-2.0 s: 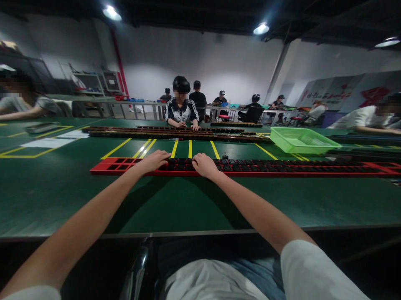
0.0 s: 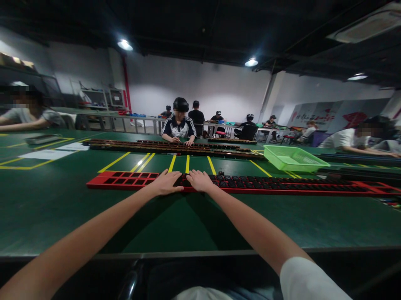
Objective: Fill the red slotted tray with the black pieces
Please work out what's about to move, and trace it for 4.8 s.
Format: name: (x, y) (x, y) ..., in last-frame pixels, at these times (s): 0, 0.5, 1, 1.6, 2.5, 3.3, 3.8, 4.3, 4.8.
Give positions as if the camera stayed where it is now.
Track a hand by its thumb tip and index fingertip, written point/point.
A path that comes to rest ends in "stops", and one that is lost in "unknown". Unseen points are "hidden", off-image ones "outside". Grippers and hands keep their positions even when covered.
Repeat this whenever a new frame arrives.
long red slotted tray: (234, 187) (243, 188) (196, 192) (202, 194) (199, 188) (199, 188) (199, 188) (205, 191) (202, 188)
long red slotted tray: (233, 180) (242, 180) (197, 181) (203, 184) (197, 179) (198, 179) (203, 174) stops
left hand: (184, 187)/(183, 175) (193, 193)/(197, 178) unknown
right hand: (186, 177)/(187, 175) (197, 196)/(189, 177) (141, 188)/(138, 173) (220, 190)/(216, 178) (238, 180)/(239, 179) (242, 175)/(244, 175) (236, 174)/(236, 171) unknown

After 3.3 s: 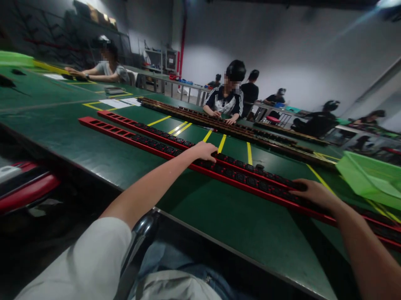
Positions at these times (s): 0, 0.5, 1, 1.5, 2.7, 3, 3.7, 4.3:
long red slotted tray: (227, 176) (227, 176) (234, 181) (231, 176) (186, 160) (179, 156) (183, 160) (177, 157)
long red slotted tray: (231, 165) (239, 162) (241, 162) (241, 162) (241, 162) hidden hidden (191, 147)
left hand: (216, 162)/(217, 154) (218, 149)/(214, 146) (237, 188)/(228, 172) (215, 177)/(213, 164) (227, 188)/(226, 173) (218, 185)/(218, 171) (223, 186)/(221, 172) (232, 190)/(231, 175)
right hand: (291, 182)/(295, 182) (282, 177)/(284, 173) unknown

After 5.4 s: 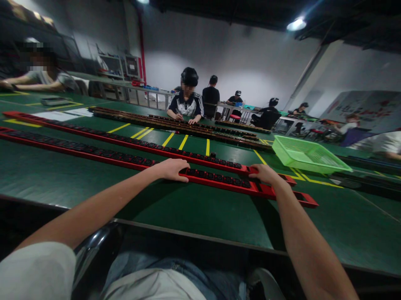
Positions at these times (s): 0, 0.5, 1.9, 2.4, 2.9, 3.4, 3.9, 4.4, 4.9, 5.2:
long red slotted tray: (127, 160) (125, 160) (120, 156) (119, 155) stops
left hand: (189, 181)/(190, 170) (189, 181)/(190, 170) (190, 173)/(190, 163) stops
right hand: (249, 175)/(249, 169) (243, 165)/(244, 164) (237, 173)/(237, 176) (233, 170)/(236, 176) (234, 167)/(238, 175) (233, 166)/(238, 175) (235, 167)/(236, 174) (236, 168)/(234, 173) stops

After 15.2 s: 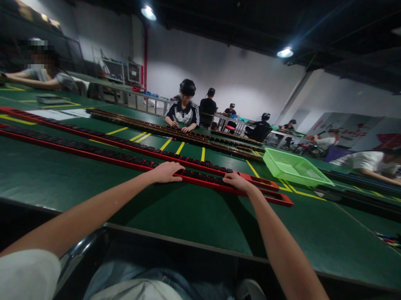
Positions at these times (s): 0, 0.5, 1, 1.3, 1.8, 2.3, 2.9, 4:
right hand: (222, 180)/(225, 184) (222, 180)/(223, 182) (218, 177)/(218, 179) (217, 178)/(217, 179) (216, 177)/(215, 181) (215, 178)/(215, 181) (214, 176)/(216, 182) (211, 181)/(209, 179)

